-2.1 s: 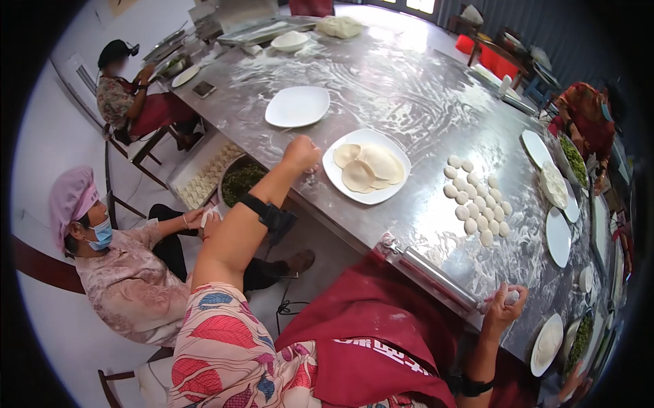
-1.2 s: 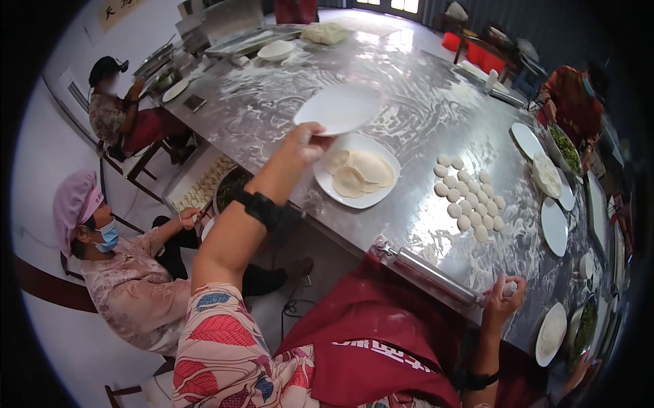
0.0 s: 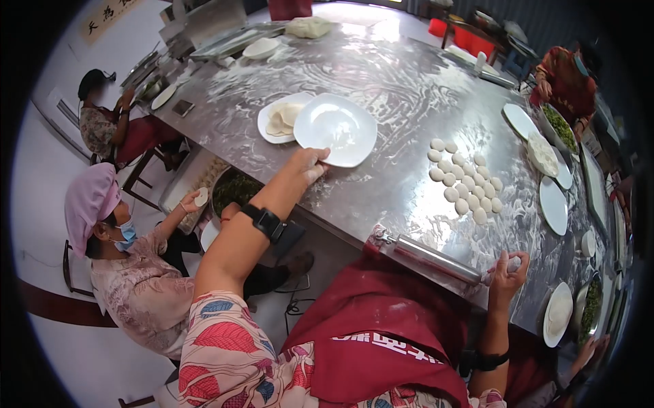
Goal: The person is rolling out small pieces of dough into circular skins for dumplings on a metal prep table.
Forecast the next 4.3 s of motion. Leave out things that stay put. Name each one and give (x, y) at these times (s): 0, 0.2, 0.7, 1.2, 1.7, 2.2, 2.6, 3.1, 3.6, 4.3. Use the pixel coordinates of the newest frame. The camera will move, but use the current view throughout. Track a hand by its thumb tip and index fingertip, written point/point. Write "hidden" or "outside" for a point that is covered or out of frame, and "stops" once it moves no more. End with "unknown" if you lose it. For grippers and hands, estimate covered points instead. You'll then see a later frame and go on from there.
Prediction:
steel rolling pin with handle: (436, 259) (438, 260) (441, 265) (445, 270) (443, 268) (451, 253) (451, 250) (445, 254) (442, 267) (449, 242)
white rounded square plate: (335, 130) (355, 150) (369, 156) stops
small round dough piece: hidden hidden (470, 208) (463, 234) (460, 230) (455, 242) (455, 241) (452, 243) (450, 247) (459, 231)
left hand: (331, 148)/(328, 140) (347, 160)/(345, 155) (439, 200)/(448, 190) (463, 226)/(470, 222) (460, 223)/(465, 214) (458, 242)/(456, 235) (457, 239)/(456, 236) (456, 235)/(454, 232) (454, 238)/(452, 234) (456, 233)/(453, 229)
right hand: (504, 253)/(510, 256) (504, 254)/(509, 258) (502, 261)/(508, 264) (498, 269)/(506, 272) (501, 264)/(508, 268) (507, 236)/(514, 239) (505, 226)/(512, 231) (504, 232)/(511, 235) (503, 249)/(509, 252) (504, 216)/(513, 217)

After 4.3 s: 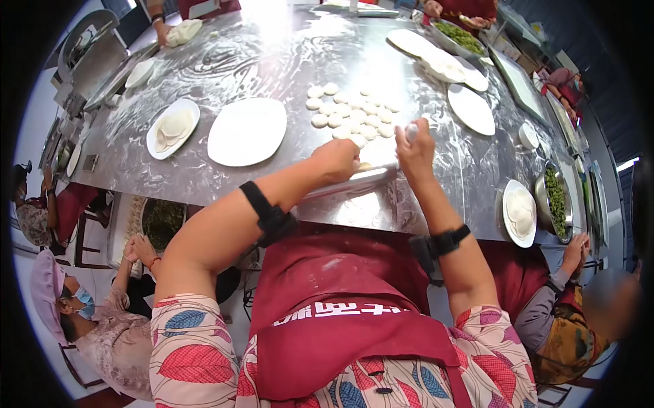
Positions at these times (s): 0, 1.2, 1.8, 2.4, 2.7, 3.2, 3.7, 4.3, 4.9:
steel rolling pin with handle: (349, 181) (351, 216) (348, 213) (348, 211) (347, 212) (352, 191) (352, 208) (356, 193) (350, 186)
small round dough piece: (363, 166) (364, 186) (344, 170) (246, 121) stops
small round dough piece: hidden hidden hidden hidden (337, 165) (357, 177) (359, 187) (359, 177) (367, 167)
left hand: (356, 169)/(353, 167) (358, 177)/(357, 174) (336, 158)/(336, 153) (325, 123)/(315, 116) (337, 162)/(334, 155) (359, 170)/(359, 168) (358, 175)/(356, 175) (355, 174)/(353, 174) (360, 167)/(356, 165)
right hand: (401, 132)/(413, 130) (415, 180)/(426, 181) (416, 184)/(426, 186) (417, 184)/(427, 185) (416, 185)/(426, 186) (407, 148)/(418, 149) (412, 168)/(422, 168) (407, 144)/(420, 142) (401, 134)/(414, 131)

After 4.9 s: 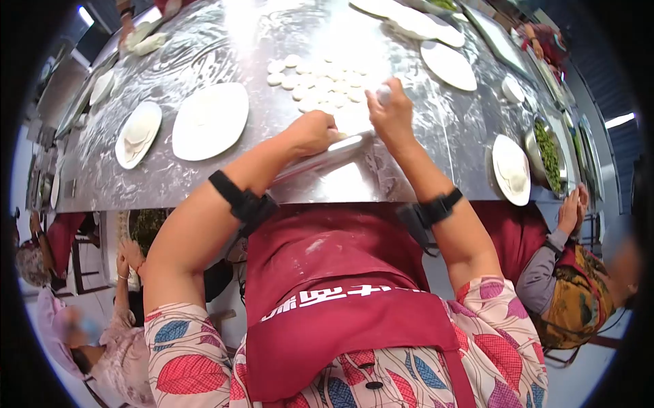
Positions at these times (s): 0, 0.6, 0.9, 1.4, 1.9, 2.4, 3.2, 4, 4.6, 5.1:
steel rolling pin with handle: (322, 159) (328, 184) (323, 159) (322, 158) (317, 161) (319, 183) (324, 184) (320, 165) (322, 183) (322, 186)
small round dough piece: (339, 137) (338, 153) (342, 138) (342, 138) (338, 157) (284, 108) (207, 117) stops
left hand: (331, 138)/(327, 136) (331, 147)/(328, 146) (336, 142)/(332, 140) (337, 140)/(334, 137) (331, 142)/(327, 139) (284, 109)/(285, 108) (327, 124)/(326, 114) (334, 150)/(329, 145) (325, 147)/(322, 147) (322, 151)/(322, 150)
right hand: (371, 96)/(385, 91) (386, 129)/(399, 126) (372, 101)/(386, 97) (370, 97)/(383, 93) (372, 95)/(385, 91) (389, 138)/(399, 139) (389, 140)/(403, 141) (380, 110)/(391, 110) (386, 132)/(398, 132) (386, 135)/(398, 135)

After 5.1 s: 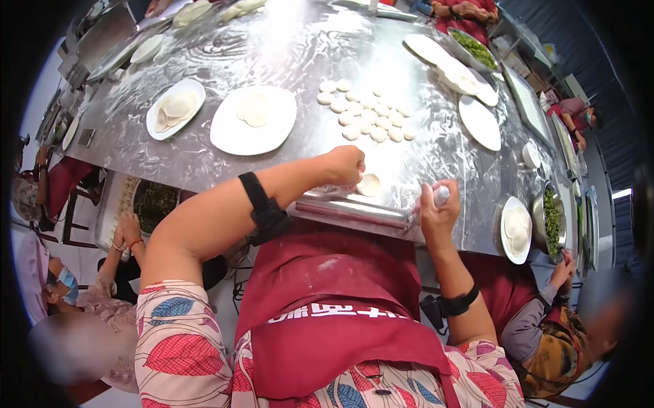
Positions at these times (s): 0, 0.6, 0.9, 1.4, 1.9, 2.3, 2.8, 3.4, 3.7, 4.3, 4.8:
steel rolling pin with handle: (354, 212) (352, 192) (354, 209) (355, 212) (357, 216) (357, 195) (354, 196) (347, 211) (352, 213) (359, 207) (356, 199)
small round dough piece: (368, 185) (372, 178) (371, 185) (372, 188) (371, 185) (373, 178) (374, 176) (266, 122) stops
small round dough piece: hidden hidden hidden hidden hidden hidden hidden (350, 133) (362, 127) (366, 180) (364, 182)
left hand: (359, 179)/(358, 179) (363, 173)/(361, 170) (364, 175)/(362, 171) (367, 177)/(365, 173) (365, 179)/(364, 171) (364, 168)/(365, 167) (366, 178)/(362, 171) (297, 103)/(291, 95) (361, 132)/(342, 124) (367, 180)/(362, 169) (359, 176)/(360, 170)
right hand: (422, 180)/(432, 181) (418, 153)/(428, 153) (422, 174)/(434, 175) (421, 180)/(432, 179) (422, 186)/(432, 185) (418, 158)/(430, 157) (417, 152)/(428, 148) (423, 188)/(433, 191) (424, 190)/(434, 194) (424, 177)/(434, 180) (421, 164)/(430, 166)

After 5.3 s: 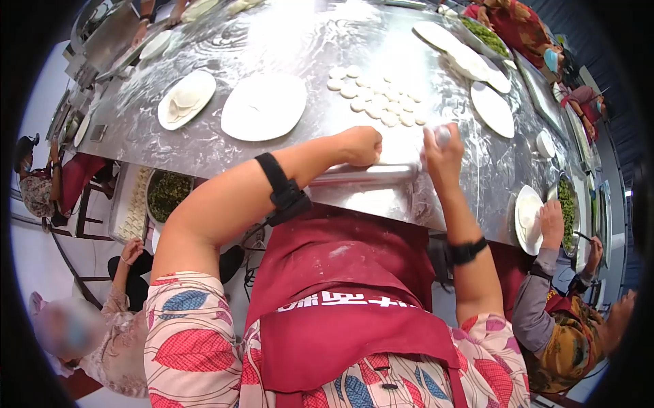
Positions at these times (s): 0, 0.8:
steel rolling pin with handle: (364, 174) (366, 196)
right hand: (426, 134)/(436, 137) (434, 160)/(442, 162)

